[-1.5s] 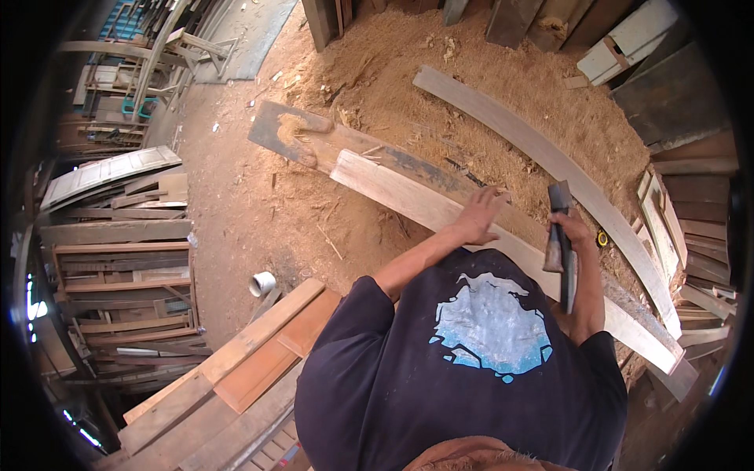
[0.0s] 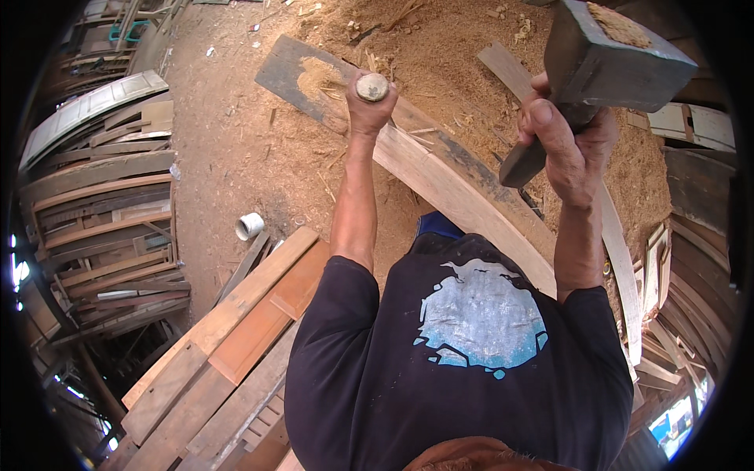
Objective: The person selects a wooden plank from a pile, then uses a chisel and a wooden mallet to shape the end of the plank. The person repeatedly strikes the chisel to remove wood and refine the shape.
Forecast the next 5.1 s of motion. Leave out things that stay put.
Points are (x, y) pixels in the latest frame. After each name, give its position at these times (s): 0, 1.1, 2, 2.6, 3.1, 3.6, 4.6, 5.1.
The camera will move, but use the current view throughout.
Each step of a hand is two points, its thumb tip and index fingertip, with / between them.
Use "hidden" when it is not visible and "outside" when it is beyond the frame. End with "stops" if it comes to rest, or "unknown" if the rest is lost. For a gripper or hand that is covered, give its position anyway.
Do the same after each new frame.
dark wooden mallet: (595, 77) (443, 72) (536, 239) (528, 253) (537, 251) (544, 239) (557, 253) (561, 196)
wood-handled chisel: (372, 89) (376, 106) (347, 168) (354, 206) (370, 204) (364, 188) (386, 196) (414, 148)
long pale wooden plank: (485, 221) (485, 221) (545, 282) (518, 278) (512, 262) (528, 266) (550, 288) (506, 239)
left hand: (396, 85)/(381, 81) (404, 99)/(385, 85) (381, 147)/(371, 137) (365, 179)/(361, 181) (384, 174)/(377, 176) (390, 162)/(379, 158) (413, 173)/(405, 174) (429, 156)/(416, 143)
right hand: (535, 103)/(533, 79) (422, 106)/(424, 88) (529, 262)/(535, 254) (522, 278)/(528, 271) (530, 273)/(539, 268) (534, 262)/(545, 259) (545, 269)/(551, 266) (546, 211)/(547, 216)

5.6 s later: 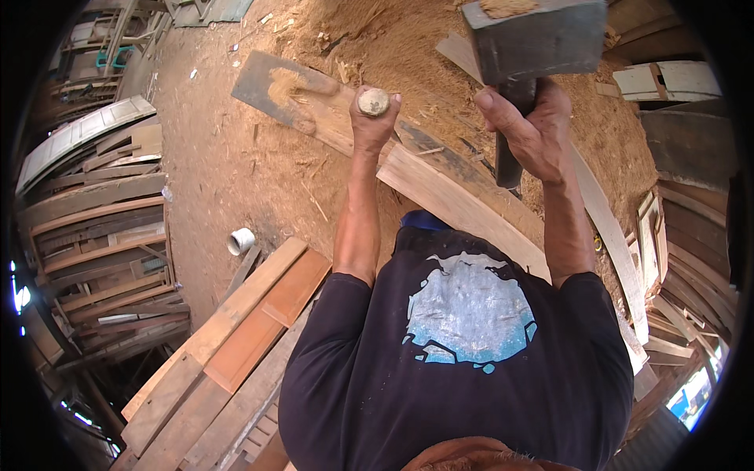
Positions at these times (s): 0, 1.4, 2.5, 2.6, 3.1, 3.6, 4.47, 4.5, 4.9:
dark wooden mallet: (527, 57) (440, 95) (605, 123) (610, 123) (624, 114) (530, 90) (496, 108) (500, 106) (474, 130)
wood-handled chisel: (373, 104) (360, 109) (421, 126) (424, 127) (433, 131) (441, 136) (440, 153) (439, 154) (426, 144)
left hand: (397, 97)/(381, 99) (381, 96)/(369, 95) (445, 124)/(429, 124) (447, 125)/(432, 124) (453, 130)/(439, 127) (458, 138)/(448, 131) (458, 153)/(448, 144) (458, 154)/(448, 145) (450, 139)/(439, 127)
right hand: (475, 96)/(484, 78) (439, 139)/(438, 119) (556, 146)/(559, 137) (561, 141)/(564, 134) (561, 110)/(562, 105) (500, 127)/(501, 116) (487, 151)/(490, 128) (486, 150)/(488, 129) (487, 167)/(484, 148)

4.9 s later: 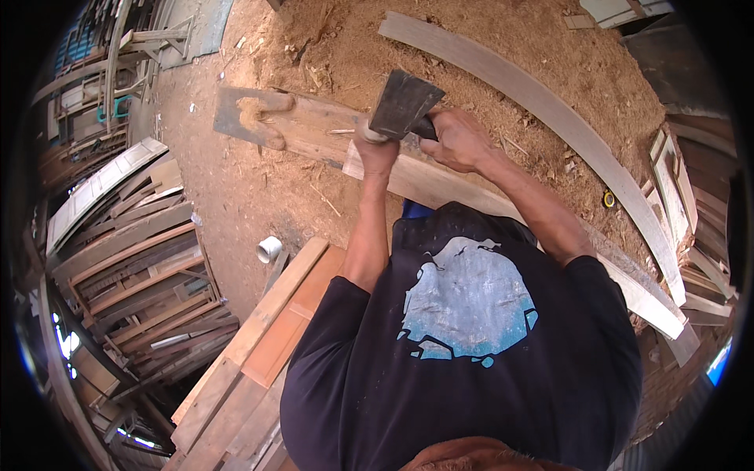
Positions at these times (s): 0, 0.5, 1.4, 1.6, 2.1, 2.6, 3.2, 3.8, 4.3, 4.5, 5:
dark wooden mallet: (408, 108) (433, 60) (479, 33) (399, 80) (413, 54) (440, 32) (372, 87) (395, 50) (348, 110) (353, 91) (385, 42)
wood-handled chisel: (375, 133) (345, 111) (359, 120) (365, 123) (337, 118) (345, 119) (359, 128) (330, 118) (347, 134) (350, 132) (323, 115)
left hand: (398, 122)/(383, 113) (368, 102)/(354, 107) (380, 112)/(367, 116) (386, 115)/(374, 116) (359, 106)/(348, 112) (366, 109)/(353, 113) (377, 117)/(364, 107) (350, 106)/(339, 111) (366, 115)/(352, 109) (368, 118)/(354, 108) (343, 104)/(332, 110)
right hand: (429, 142)/(426, 123) (418, 110)/(422, 89) (431, 77)/(442, 68) (394, 104)/(396, 88) (395, 98)/(402, 82) (399, 74)/(414, 64) (394, 120)/(392, 102) (373, 93)/(380, 73) (371, 118)/(371, 105) (368, 123)/(373, 109) (362, 84)/(372, 74)

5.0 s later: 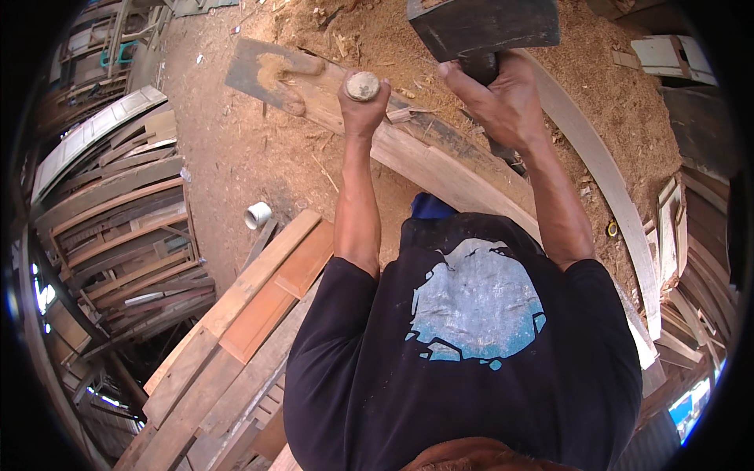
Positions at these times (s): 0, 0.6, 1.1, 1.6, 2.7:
dark wooden mallet: (481, 33) (452, 34) (390, 89) (400, 81) (506, 129)
wood-handled chisel: (363, 87) (374, 92) (374, 111) (379, 115) (350, 140)
left hand: (388, 80)/(373, 84) (398, 88)/(385, 86) (399, 96)/(388, 81) (400, 104)/(386, 91) (394, 152)/(407, 136)
right hand: (445, 69)/(453, 61) (422, 80)/(424, 63) (418, 103)/(420, 87) (418, 113)/(419, 97) (489, 159)/(493, 143)

